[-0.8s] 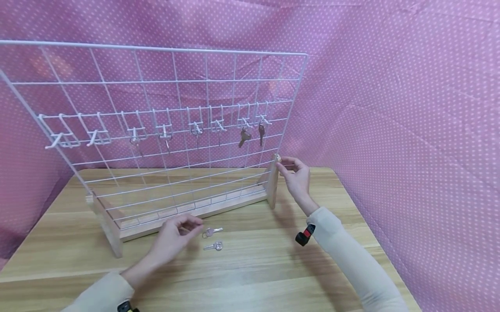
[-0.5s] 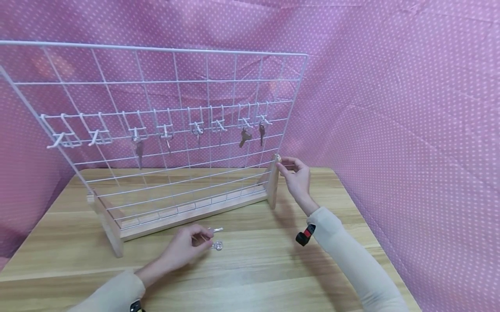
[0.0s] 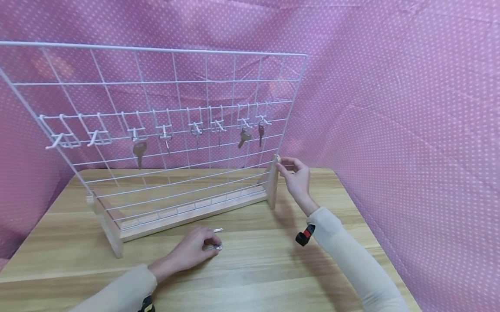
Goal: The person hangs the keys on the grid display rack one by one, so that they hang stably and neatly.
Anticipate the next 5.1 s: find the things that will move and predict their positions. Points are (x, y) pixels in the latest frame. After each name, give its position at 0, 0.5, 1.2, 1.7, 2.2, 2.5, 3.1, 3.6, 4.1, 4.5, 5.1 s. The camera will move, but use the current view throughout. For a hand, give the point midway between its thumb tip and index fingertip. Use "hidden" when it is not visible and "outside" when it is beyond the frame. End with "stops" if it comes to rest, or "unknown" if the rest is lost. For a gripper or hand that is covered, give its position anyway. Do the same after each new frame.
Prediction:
metal key with ring: (217, 248) (220, 248) (221, 248) (223, 248) (219, 255) (220, 252) (210, 237) (170, 206) (108, 168) (100, 158) (102, 155)
left hand: (216, 248) (218, 247) (219, 249) (220, 249) (219, 248) (218, 244) (205, 232) (161, 205) (94, 161) (87, 149) (109, 168)

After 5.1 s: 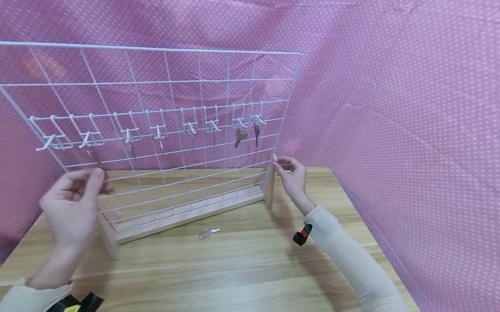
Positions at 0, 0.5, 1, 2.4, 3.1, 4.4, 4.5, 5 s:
silver key with ring: (209, 232) (209, 232) (209, 232) (211, 232) (214, 228) (181, 221) (168, 216) (91, 190)
left hand: (100, 171) (164, 210) (191, 233) (206, 237) (208, 236) (177, 215) (165, 209) (85, 179)

